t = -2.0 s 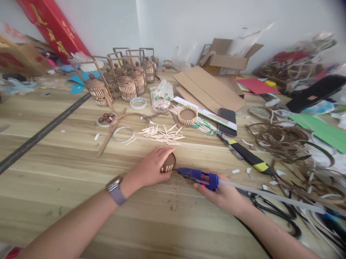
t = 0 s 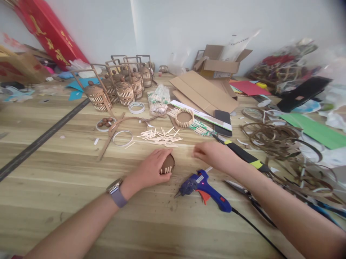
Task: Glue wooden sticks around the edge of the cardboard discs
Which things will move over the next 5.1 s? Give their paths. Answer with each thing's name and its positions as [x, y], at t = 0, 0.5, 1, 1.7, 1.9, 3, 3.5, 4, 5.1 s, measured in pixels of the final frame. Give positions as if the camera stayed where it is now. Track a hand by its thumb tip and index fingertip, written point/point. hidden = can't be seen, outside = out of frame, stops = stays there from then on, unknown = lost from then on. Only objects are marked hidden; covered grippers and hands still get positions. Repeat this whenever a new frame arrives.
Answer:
blue hot glue gun: [199, 184] [199, 184] [199, 184] [199, 184] [199, 184] [199, 184] [199, 184] [199, 184] [206, 167]
short wooden stick: hidden hidden [178, 166] [172, 168] stops
right hand: [193, 155]/[198, 159] [176, 135]/[171, 135] [179, 164]/[178, 165] [175, 169]/[174, 171] [175, 168]/[174, 170] unknown

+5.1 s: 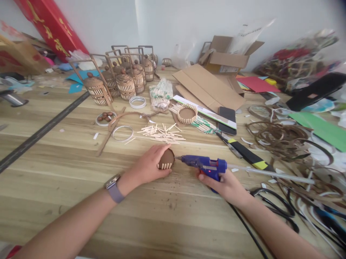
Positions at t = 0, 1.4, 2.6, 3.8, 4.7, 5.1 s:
blue hot glue gun: [208, 165] [201, 173] [211, 163] [194, 186] stops
right hand: [196, 175]/[195, 174] [193, 178]/[190, 177] [199, 169]/[198, 174] [180, 140]/[180, 142] [180, 166]/[177, 167] [176, 167]/[175, 168]

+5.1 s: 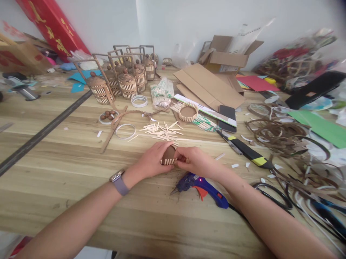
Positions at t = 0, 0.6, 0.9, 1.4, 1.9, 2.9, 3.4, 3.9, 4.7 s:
blue hot glue gun: [196, 181] [196, 181] [196, 181] [197, 180] [214, 151] [209, 158] [210, 158] [212, 158] [206, 166]
left hand: [172, 165]/[175, 142] [172, 166]/[176, 143] [171, 165]/[175, 142] [170, 164]/[167, 132] [168, 161]/[166, 130] [173, 164]/[172, 150] [163, 150]/[165, 154] [155, 146]/[149, 132] [168, 169]/[170, 137]
right hand: [178, 162]/[177, 164] [177, 162]/[179, 164] [178, 162]/[176, 155] [211, 195]/[210, 190] [209, 172]/[211, 168] [205, 166]/[199, 170] [206, 168]/[200, 171] [205, 166]/[202, 172] [197, 174]/[193, 172]

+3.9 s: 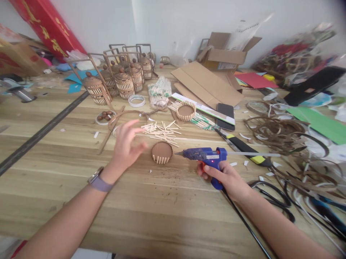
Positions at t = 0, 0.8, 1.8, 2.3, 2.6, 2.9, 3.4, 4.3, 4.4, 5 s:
blue hot glue gun: [210, 157] [204, 166] [198, 169] [198, 170] [198, 170] [198, 169] [203, 165] [194, 177] stops
left hand: [151, 146]/[146, 133] [166, 169]/[167, 137] [167, 166]/[168, 139] stops
right hand: [202, 166]/[200, 172] [194, 174]/[190, 171] [192, 176]/[189, 176] [191, 176]/[188, 175] [192, 176]/[187, 175] [192, 176]/[187, 174] [194, 171]/[190, 170] [193, 157]/[199, 160] [186, 147]/[186, 149] [181, 142]/[178, 141]

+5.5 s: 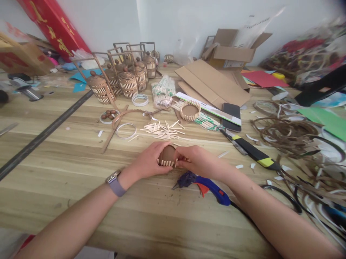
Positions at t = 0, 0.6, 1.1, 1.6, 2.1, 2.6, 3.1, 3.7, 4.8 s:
blue hot glue gun: [198, 180] [198, 180] [198, 180] [198, 180] [198, 180] [212, 155] [206, 167] [203, 169] [202, 169]
left hand: [170, 167]/[173, 143] [170, 167]/[173, 142] [171, 168]/[173, 142] [169, 170]/[169, 136] [170, 167]/[162, 130] [168, 163]/[164, 130] stops
right hand: [180, 162]/[177, 164] [177, 163]/[177, 166] [179, 163]/[177, 166] [187, 162]/[190, 162] [219, 193]/[216, 192] [202, 167]/[202, 170] [197, 173]/[195, 175] [195, 174]/[192, 175] [194, 175]/[189, 172]

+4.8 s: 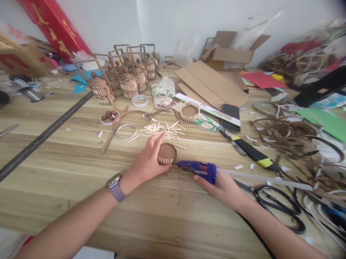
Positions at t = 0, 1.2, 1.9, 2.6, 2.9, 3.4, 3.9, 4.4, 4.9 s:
blue hot glue gun: [201, 170] [209, 164] [196, 186] stops
short wooden stick: hidden hidden hidden [180, 149] [176, 161] [174, 161] stops
right hand: [194, 175]/[189, 172] [199, 171]/[201, 182] [189, 147]/[186, 146] [184, 152]/[180, 153] [180, 160]/[176, 162] [177, 161]/[174, 164] [176, 161]/[174, 164] [176, 160]/[175, 164] [174, 163]/[171, 162]

